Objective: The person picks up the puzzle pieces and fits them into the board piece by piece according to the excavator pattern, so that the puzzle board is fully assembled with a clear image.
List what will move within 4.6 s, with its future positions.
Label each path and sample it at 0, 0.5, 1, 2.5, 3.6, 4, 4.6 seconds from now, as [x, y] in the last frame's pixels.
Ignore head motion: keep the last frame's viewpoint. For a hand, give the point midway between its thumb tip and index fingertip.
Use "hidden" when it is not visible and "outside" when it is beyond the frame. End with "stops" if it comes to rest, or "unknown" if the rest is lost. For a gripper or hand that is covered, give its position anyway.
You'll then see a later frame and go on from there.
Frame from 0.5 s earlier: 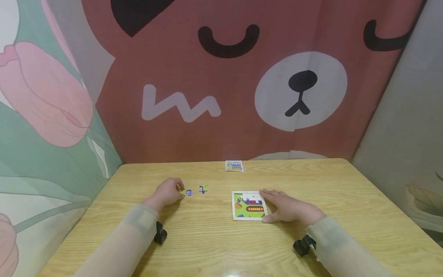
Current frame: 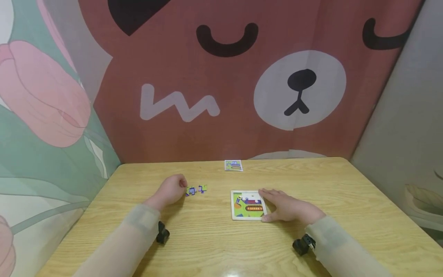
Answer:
blue and green puzzle piece: [192, 191] [223, 186] [246, 194] stops
green and purple puzzle piece: [203, 189] [203, 189] [203, 189] hidden [203, 188] [216, 188] [252, 193]
left hand: [187, 189] [221, 183] [243, 189] [234, 187] [205, 189] [215, 185] [252, 188]

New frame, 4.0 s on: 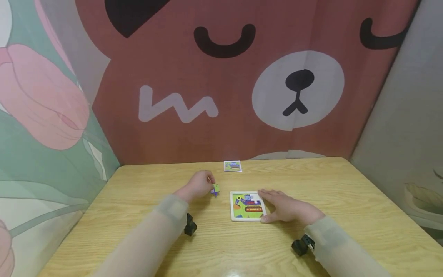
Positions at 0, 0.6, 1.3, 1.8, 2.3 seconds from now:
green and purple puzzle piece: [215, 189] [251, 193] [256, 196] stops
left hand: [214, 186] [251, 188] [256, 192] [256, 198] [253, 200]

